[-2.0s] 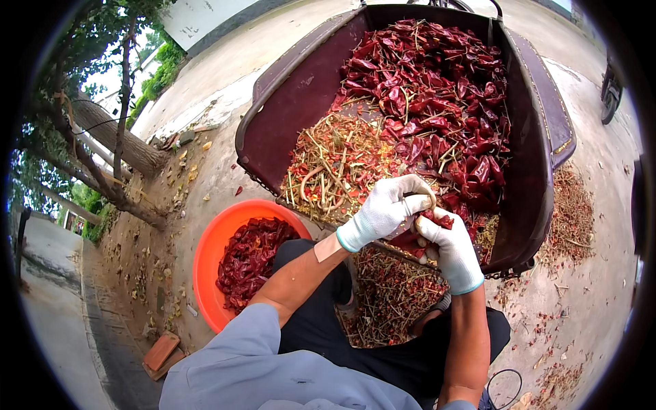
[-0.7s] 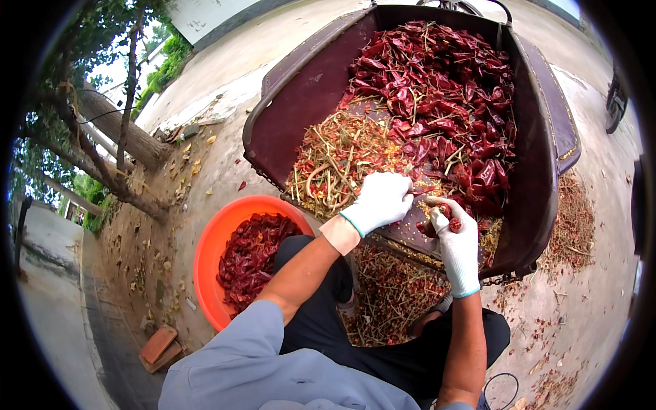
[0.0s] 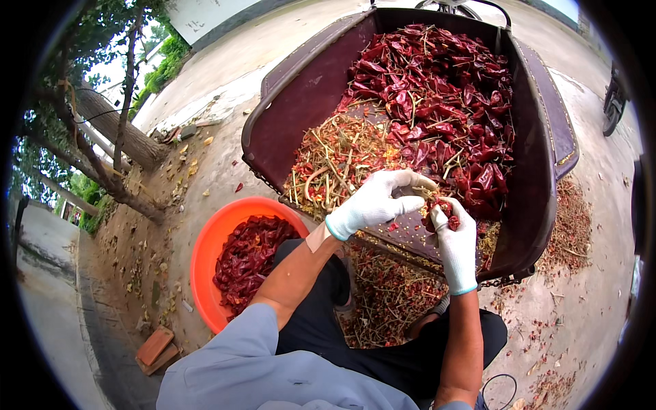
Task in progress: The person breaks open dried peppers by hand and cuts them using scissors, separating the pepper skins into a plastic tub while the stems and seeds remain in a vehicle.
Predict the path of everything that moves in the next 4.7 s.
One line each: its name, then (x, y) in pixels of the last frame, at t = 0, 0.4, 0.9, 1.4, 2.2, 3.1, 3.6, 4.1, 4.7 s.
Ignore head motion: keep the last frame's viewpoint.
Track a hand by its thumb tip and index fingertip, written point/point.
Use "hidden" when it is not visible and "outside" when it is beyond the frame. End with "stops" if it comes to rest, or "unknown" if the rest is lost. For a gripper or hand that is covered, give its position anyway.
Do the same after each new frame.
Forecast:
handful of dried red peppers: (443, 214) (439, 221) (434, 220) (413, 244) (412, 244) (445, 209) (441, 218) (429, 226) (432, 222)
left hand: (423, 197)/(433, 188) (424, 199)/(423, 196) (407, 169)/(397, 172) (449, 210)/(446, 199) (438, 201)/(432, 192) (418, 198)/(418, 191) (430, 190)/(432, 195) (417, 172)/(424, 180) (424, 224)/(428, 204)
right hand: (430, 213)/(433, 202) (424, 216)/(419, 215) (424, 216)/(415, 217) (395, 253)/(390, 253) (400, 248)/(396, 247) (430, 211)/(441, 200) (427, 218)/(420, 218) (422, 230)/(424, 212) (419, 224)/(426, 208)

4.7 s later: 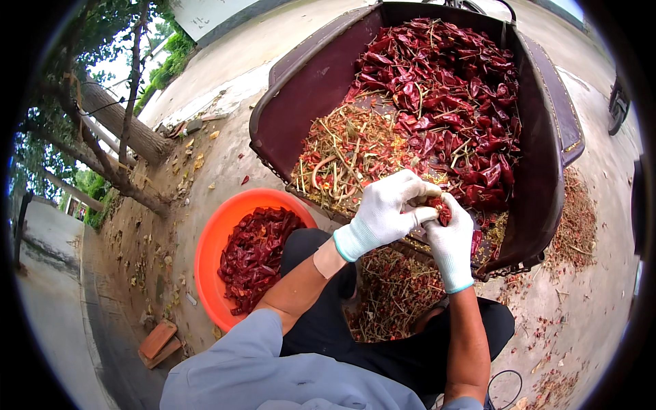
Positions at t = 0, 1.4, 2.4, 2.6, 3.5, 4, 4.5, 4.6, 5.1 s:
handful of dried red peppers: (440, 209) (442, 222) (421, 218) (420, 216) hidden hidden hidden hidden hidden
handful of dried red peppers: hidden hidden hidden hidden hidden hidden (447, 197) (444, 199) (433, 209)
left hand: (432, 210)/(436, 190) (442, 217)/(445, 212) (433, 239)/(437, 187) (419, 224)/(424, 199) (478, 214)/(498, 200) (433, 177)/(440, 163) (440, 195)/(444, 182) (434, 197)/(440, 183) (434, 193)/(435, 200)
right hand: (427, 212)/(433, 196) (424, 222)/(426, 203) (429, 217)/(413, 193) (414, 222)/(395, 200) (366, 298)/(367, 297) (395, 252)/(390, 247) (441, 206)/(450, 185) (439, 205)/(440, 193) (430, 213)/(424, 212)

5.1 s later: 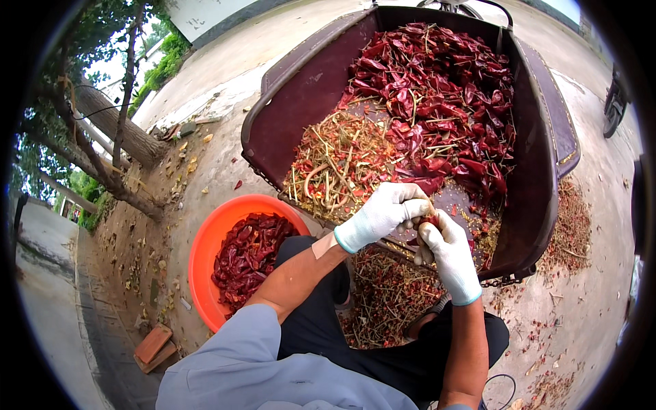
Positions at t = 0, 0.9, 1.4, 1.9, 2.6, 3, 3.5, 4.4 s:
handful of dried red peppers: (425, 219) (425, 236) (424, 204) (434, 212) (417, 227) (419, 232) (438, 226) (427, 224)
left hand: (427, 204)/(428, 210) (413, 193)/(409, 180) (415, 192)/(413, 200) (420, 199)/(421, 205) (425, 209)/(418, 220) (370, 161)/(365, 157) (405, 183)/(402, 177) (430, 173)/(423, 163)
right hand: (422, 224)/(416, 223) (408, 235)/(407, 241) (426, 221)/(430, 191) (430, 220)/(429, 206) (417, 238)/(421, 234) (410, 232)/(408, 239) (425, 222)/(428, 210) (419, 223)/(417, 217)

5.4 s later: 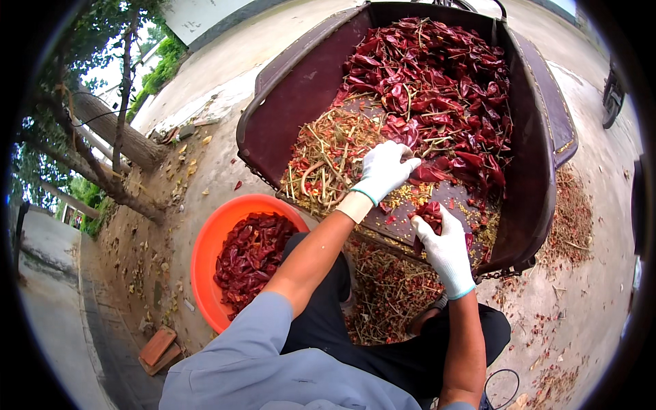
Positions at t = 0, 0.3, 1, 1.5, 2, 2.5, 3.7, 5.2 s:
handful of dried red peppers: (428, 218) (435, 216) (441, 210) (390, 248) (401, 230) (438, 206) (408, 224) (442, 204)
left hand: (417, 161)/(408, 158) (416, 163)/(414, 161) (428, 190)/(430, 185) (362, 125)/(366, 122) (398, 169)/(396, 163) (420, 207)/(420, 198) (430, 171)/(428, 162) (426, 199)/(429, 185)
right hand: (413, 221)/(418, 216) (423, 217)/(430, 213) (430, 209)/(431, 202) (379, 260)/(386, 247) (389, 242)/(395, 231) (430, 204)/(432, 198) (394, 234)/(399, 225) (429, 207)/(443, 184)

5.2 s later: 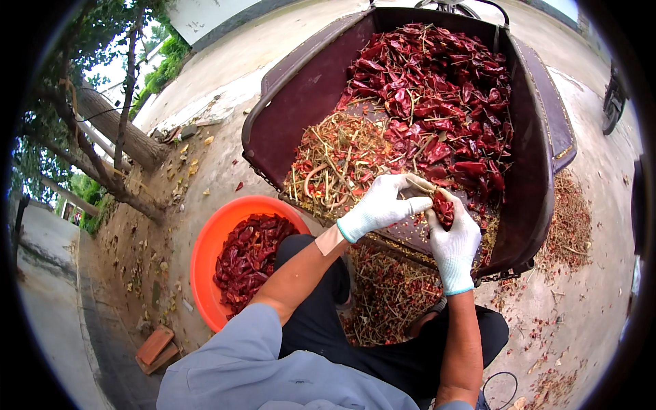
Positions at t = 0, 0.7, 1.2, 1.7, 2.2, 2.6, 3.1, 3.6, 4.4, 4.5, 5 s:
handful of dried red peppers: (443, 208) (445, 210) (438, 220) (414, 256) (429, 241) (402, 287) (360, 297) (251, 267) hidden hidden hidden
left hand: (428, 203)/(430, 189) (424, 194)/(427, 187) (430, 194)/(433, 186) (422, 191)/(417, 182) (401, 238)/(401, 207) (395, 309)/(390, 270) (351, 304)/(351, 285) (260, 268)/(247, 249) (340, 219)/(341, 198) (353, 214)/(355, 195) (403, 191)/(409, 176)
right hand: (430, 211)/(445, 188) (436, 210)/(444, 190) (434, 210)/(432, 215) (401, 266)/(406, 255) (430, 232)/(430, 238) (404, 279)/(387, 274) (353, 303)/(353, 285) (312, 323)/(313, 301) (455, 318)/(454, 315) (442, 319)/(439, 319) (427, 332)/(422, 328)

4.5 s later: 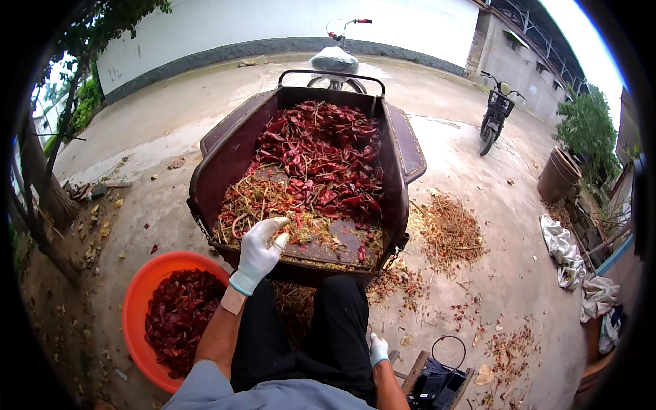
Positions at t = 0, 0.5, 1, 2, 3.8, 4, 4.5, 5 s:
left hand: (286, 235)/(286, 222) (315, 219)/(318, 209) (318, 220)/(321, 212) (321, 222)/(323, 213) (304, 205)/(309, 200) (308, 210)/(311, 202) (327, 222)/(324, 202) (324, 225)/(321, 220)
right hand: (370, 333)/(368, 335) (362, 357)/(356, 356) (358, 362)/(351, 362) (355, 204)/(367, 191) (352, 202)/(351, 195) (351, 203)/(350, 195) (339, 210)/(334, 205) (332, 215)/(330, 212)

